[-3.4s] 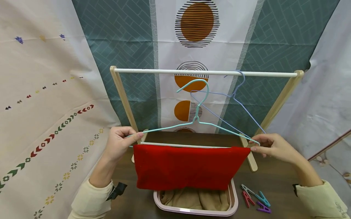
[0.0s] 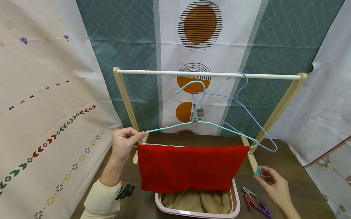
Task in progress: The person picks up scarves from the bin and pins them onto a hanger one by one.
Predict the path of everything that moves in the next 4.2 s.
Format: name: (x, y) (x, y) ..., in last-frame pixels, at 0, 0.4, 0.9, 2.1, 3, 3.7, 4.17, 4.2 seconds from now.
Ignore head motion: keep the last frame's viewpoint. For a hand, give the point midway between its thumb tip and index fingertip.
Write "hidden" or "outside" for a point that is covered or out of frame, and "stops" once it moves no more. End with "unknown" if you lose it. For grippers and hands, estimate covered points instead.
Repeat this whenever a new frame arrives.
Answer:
mint green hanger: (195, 120) (197, 120) (199, 119) (203, 119) stops
blue clothespin: (258, 172) (257, 168) (248, 159) (202, 142) (176, 141) (160, 143) stops
left hand: (141, 137) (142, 136) (143, 135) (146, 133) stops
right hand: (256, 174) (255, 169) (245, 161) (197, 141) (170, 140) (154, 140) (152, 143) (152, 143)

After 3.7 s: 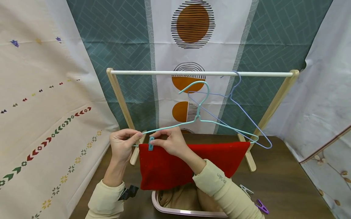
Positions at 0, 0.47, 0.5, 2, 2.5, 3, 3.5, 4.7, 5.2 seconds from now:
mint green hanger: (198, 119) (197, 118) (197, 118) (192, 118) stops
blue clothespin: (151, 144) (150, 144) (150, 144) (146, 145) stops
right hand: (148, 140) (147, 144) (146, 144) (199, 154) (225, 163) (237, 173) (240, 186) (245, 191) (247, 192)

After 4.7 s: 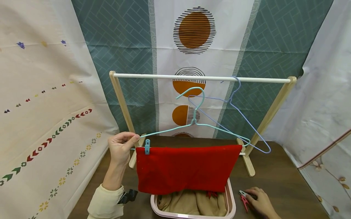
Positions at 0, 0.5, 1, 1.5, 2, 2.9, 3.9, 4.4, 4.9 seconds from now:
gray clothespin: (245, 194) (245, 195) (248, 189) (245, 181) (247, 177) (251, 167) (244, 152) (237, 150) (233, 150)
right hand: (244, 196) (247, 196) (249, 190) (247, 182) (245, 178) (248, 167) (242, 151) (240, 152) (233, 151)

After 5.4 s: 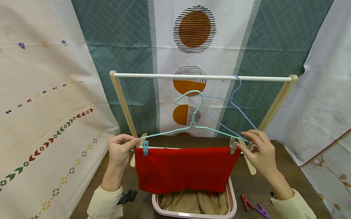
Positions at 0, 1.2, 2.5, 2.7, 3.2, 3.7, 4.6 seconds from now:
mint green hanger: (192, 125) (191, 119) (181, 83) (178, 77) (170, 80) (162, 90) (156, 99)
red scarf: (185, 170) (188, 167) (186, 138) (183, 133) (181, 128) (173, 132) (163, 136)
blue clothespin: (146, 148) (148, 139) (147, 106) (146, 100) (150, 98) (142, 107) (139, 111)
gray clothespin: (233, 146) (238, 151) (229, 120) (224, 114) (208, 113) (198, 121) (186, 134)
left hand: (135, 140) (127, 126) (123, 103) stops
right hand: (239, 141) (239, 143) (229, 107) (224, 101) (207, 101) (196, 109) (185, 126)

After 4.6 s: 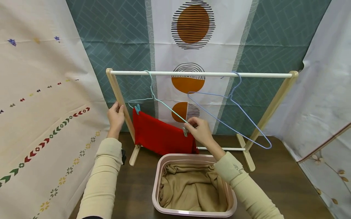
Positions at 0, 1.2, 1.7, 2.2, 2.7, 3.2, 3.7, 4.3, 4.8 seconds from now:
left hand: (119, 103) (120, 102) (118, 113) (129, 126) (162, 145) (188, 161) (207, 168) (213, 172) (208, 180)
right hand: (184, 125) (222, 159) (224, 172) stops

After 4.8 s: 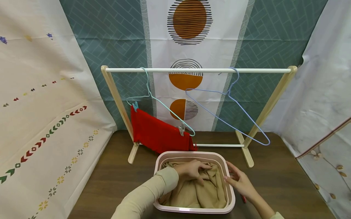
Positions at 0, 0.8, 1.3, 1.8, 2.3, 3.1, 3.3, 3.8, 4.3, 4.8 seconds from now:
tan scarf: (194, 188) (194, 186) (194, 188) (196, 186) (196, 187) (197, 185) (196, 187) (194, 180) (191, 168) (187, 151)
left hand: (206, 177) (201, 171) (200, 181) (200, 170) (203, 171) (209, 158) (203, 170) (201, 158) (197, 134) (183, 105)

